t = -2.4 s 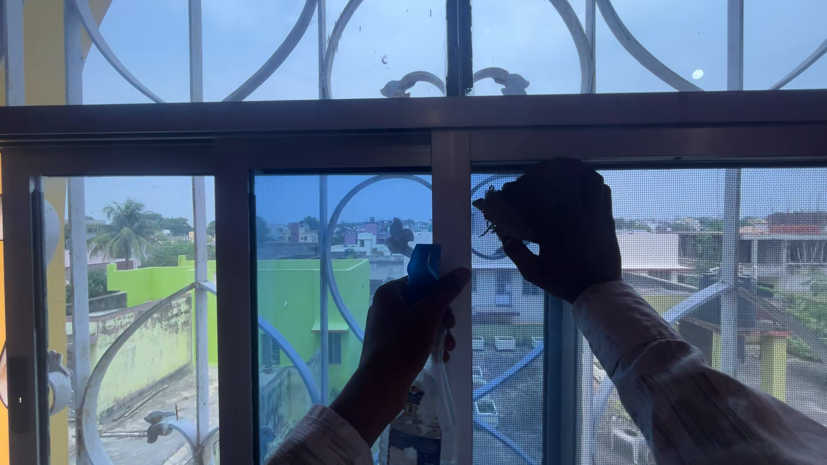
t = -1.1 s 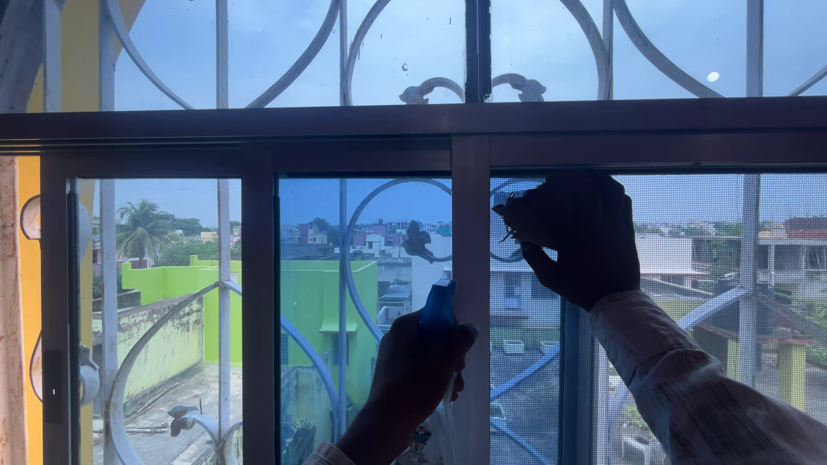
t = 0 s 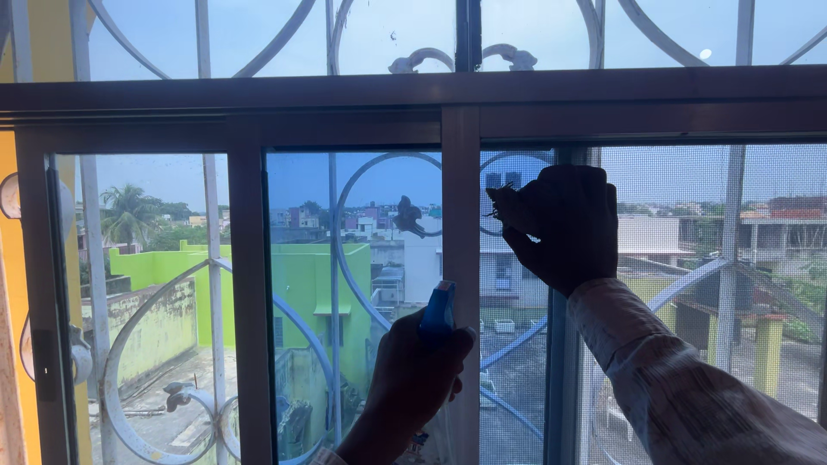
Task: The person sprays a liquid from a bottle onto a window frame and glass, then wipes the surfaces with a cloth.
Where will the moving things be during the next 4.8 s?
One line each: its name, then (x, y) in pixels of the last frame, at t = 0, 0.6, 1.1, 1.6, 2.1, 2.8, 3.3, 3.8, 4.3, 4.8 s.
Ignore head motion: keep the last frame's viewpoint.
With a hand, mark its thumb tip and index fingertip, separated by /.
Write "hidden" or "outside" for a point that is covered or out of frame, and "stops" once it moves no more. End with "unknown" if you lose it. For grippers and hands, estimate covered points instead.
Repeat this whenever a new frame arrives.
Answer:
clear spray bottle with blue nozzle: (433, 400) (426, 425) (424, 414) (432, 412) (436, 414) (449, 414) (444, 413) (451, 424) stops
gray-brown cleaning cloth: (525, 209) (521, 214) (522, 216) (515, 213) (515, 214) (518, 226) (520, 277) (517, 334) (531, 344) (522, 352)
left hand: (468, 331)/(457, 351) (453, 348)/(431, 335) (433, 329)/(427, 327) (444, 325)/(436, 332) (431, 325)/(451, 337) (418, 332)/(452, 333) (418, 336)/(443, 332) (430, 364)/(447, 357) (429, 375)/(444, 365) (428, 381)/(438, 368)
right hand: (508, 219)/(506, 202) (511, 228)/(502, 206) (514, 233)/(506, 208) (508, 232)/(504, 204) (497, 232)/(499, 206) (507, 237)/(496, 217) (506, 288)/(515, 262) (508, 330)/(509, 302) (525, 341)/(531, 313) (522, 345)/(524, 321)

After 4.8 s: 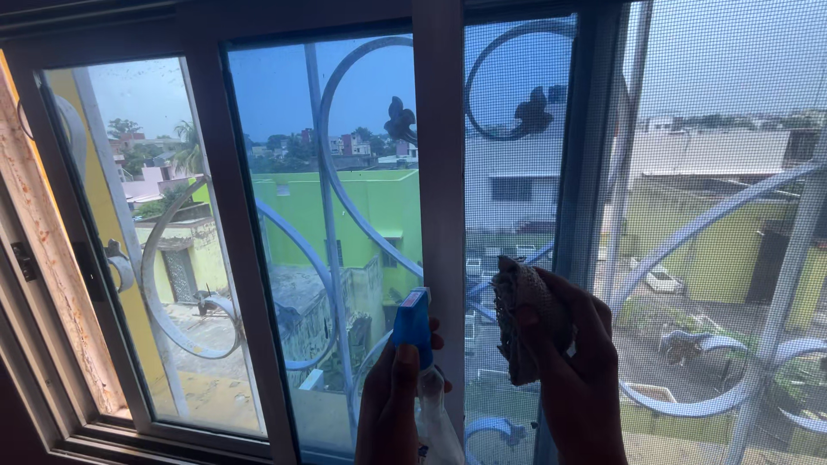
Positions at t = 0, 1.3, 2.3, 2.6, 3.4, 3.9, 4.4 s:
clear spray bottle with blue nozzle: (430, 391) (425, 416) (409, 458) (417, 455) outside outside outside
gray-brown cleaning cloth: (527, 319) (526, 344) (514, 360) (505, 359) (501, 383) (496, 394) (494, 400)
left hand: (400, 343)/(428, 324) (394, 364)/(428, 350) (382, 391)/(424, 376) (392, 394)/(433, 382) (402, 417)/(435, 404) (402, 431)/(433, 416) (435, 451)/(438, 428)
right hand: (526, 311)/(537, 278) (524, 336)/(535, 307) (487, 373)/(530, 328) (483, 374)/(520, 330) (482, 396)/(516, 352) (478, 407)/(509, 367) (476, 415)/(507, 377)

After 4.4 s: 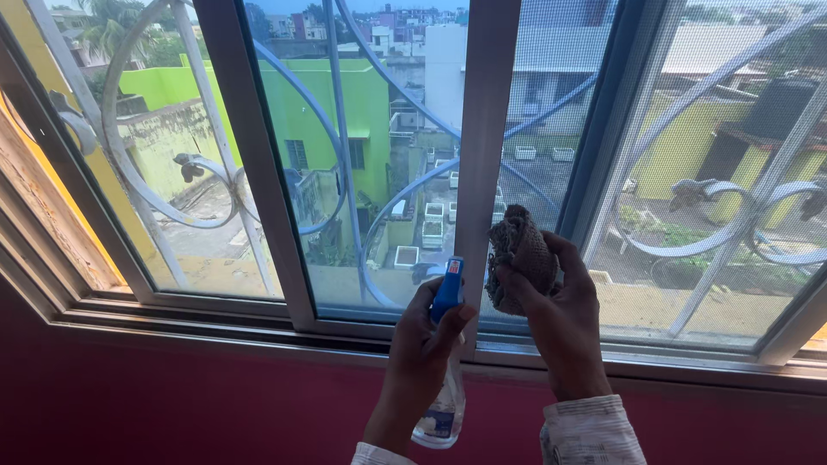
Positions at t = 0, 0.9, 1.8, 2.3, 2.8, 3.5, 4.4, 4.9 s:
clear spray bottle with blue nozzle: (446, 358) (444, 366) (439, 367) (441, 381) (439, 389) (439, 394) (424, 364) (391, 255)
gray-brown cleaning cloth: (519, 258) (531, 269) (527, 272) (527, 278) (525, 282) (521, 278) (524, 237) (520, 67)
left hand: (469, 304)/(462, 288) (474, 300)/(462, 313) (462, 307)/(450, 317) (465, 322)/(448, 328) (466, 335)/(454, 347) (465, 340)/(457, 353) (463, 296)/(427, 292) (432, 178)/(413, 189)
right hand: (505, 271)/(530, 238) (516, 276)/(546, 250) (514, 281)/(545, 257) (515, 285)/(544, 262) (514, 290)/(543, 266) (508, 288)/(545, 263) (528, 244)/(550, 220) (515, 94)/(565, 10)

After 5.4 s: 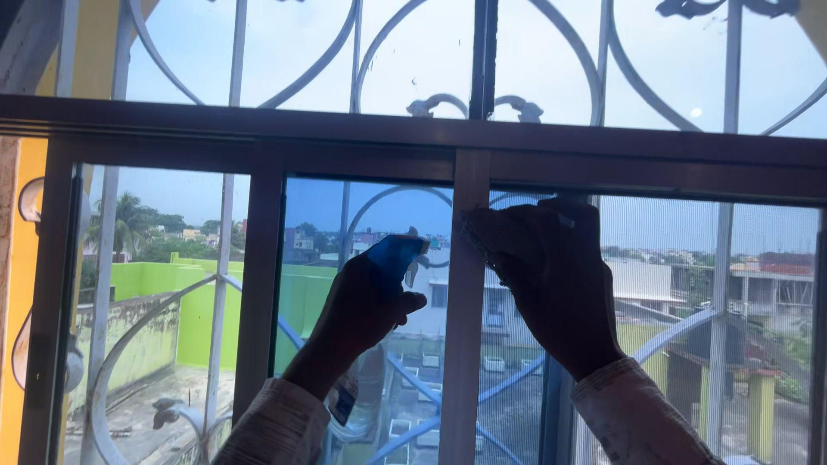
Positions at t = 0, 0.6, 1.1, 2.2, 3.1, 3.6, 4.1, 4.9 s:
clear spray bottle with blue nozzle: (368, 336) (380, 254) (383, 245) (385, 246) (379, 241) (392, 248) (392, 247) (387, 252)
gray-brown cleaning cloth: (498, 236) (505, 160) (493, 161) (477, 190) (476, 186) (490, 173) (478, 200) (475, 199)
left hand: (424, 299)/(404, 267) (436, 222)/(423, 153) (437, 218)/(439, 118) (426, 223)/(428, 203) (429, 215)/(439, 163) (437, 220)/(421, 120) (449, 209)/(423, 121) (448, 215)/(425, 129)
right hand: (494, 252)/(508, 218) (503, 185)/(485, 148) (487, 177)/(474, 167) (461, 201)/(461, 185) (488, 208)/(461, 179) (467, 183)/(464, 172) (463, 212)/(454, 197) (485, 212)/(463, 197)

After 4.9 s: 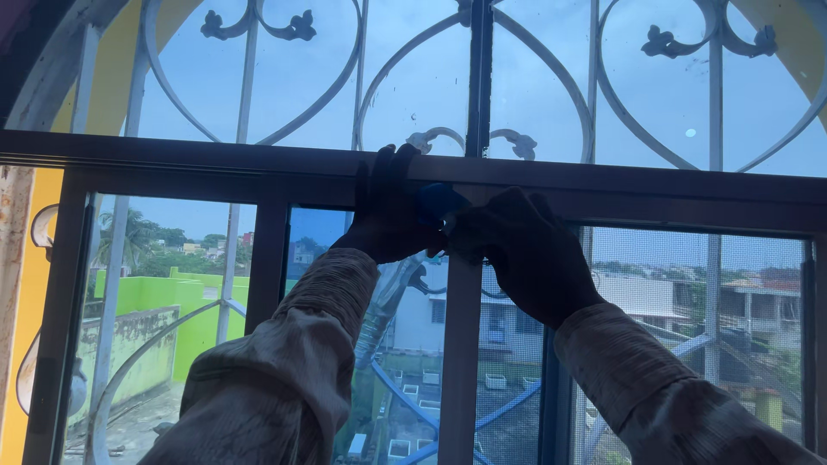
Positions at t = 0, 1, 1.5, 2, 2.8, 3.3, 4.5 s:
clear spray bottle with blue nozzle: (392, 282) (396, 281) (396, 282) (394, 280) (391, 283) (395, 269) (405, 266)
gray-brown cleaning cloth: (478, 235) (454, 267) (452, 259) (447, 267) (444, 276) (440, 273) (439, 298)
left hand: (450, 245)/(427, 162) (444, 248)/(433, 177) (442, 249)/(438, 183) (440, 247)/(447, 196) (438, 252)/(435, 188) (436, 240)/(443, 196) (435, 242)/(435, 216)
right hand: (488, 247)/(466, 233) (450, 283)/(438, 262) (447, 271)/(441, 249) (437, 280)/(431, 263) (438, 291)/(425, 265) (443, 292)/(431, 266) (444, 314)/(423, 292)

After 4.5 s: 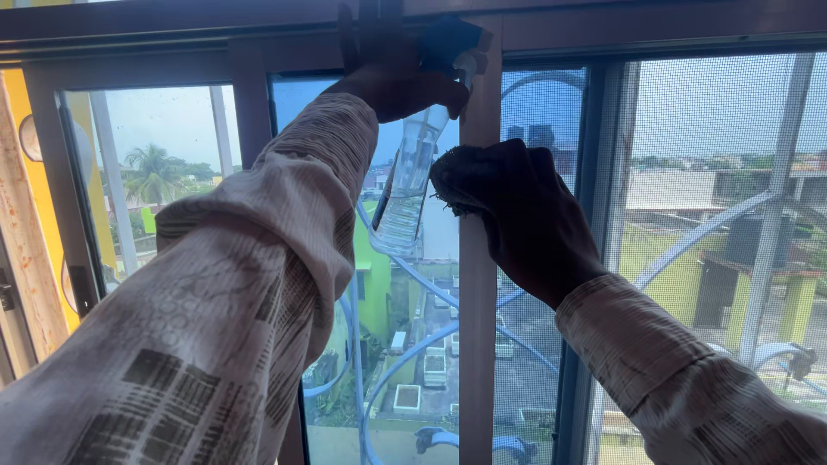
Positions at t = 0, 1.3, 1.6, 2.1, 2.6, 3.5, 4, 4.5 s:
clear spray bottle with blue nozzle: (417, 146) (415, 169) (417, 168) (424, 171) (431, 169) (413, 172) (419, 184) (427, 189)
gray-brown cleaning cloth: (464, 178) (485, 175) (484, 189) (491, 185) (493, 209) (503, 224) (486, 227) (477, 233)
left hand: (454, 109)/(453, 75) (469, 133)/(449, 18) (472, 132)/(454, 17) (480, 132)/(453, 16) (482, 129)/(457, 13) (480, 146)/(473, 44) (487, 166)/(511, 33) (492, 166)/(520, 33)
right hand: (470, 199)/(443, 171) (483, 199)/(461, 164) (491, 211)/(463, 183) (493, 212)/(469, 182) (491, 232)/(469, 202) (499, 250)/(476, 214) (491, 251)/(465, 216) (485, 252)/(460, 223)

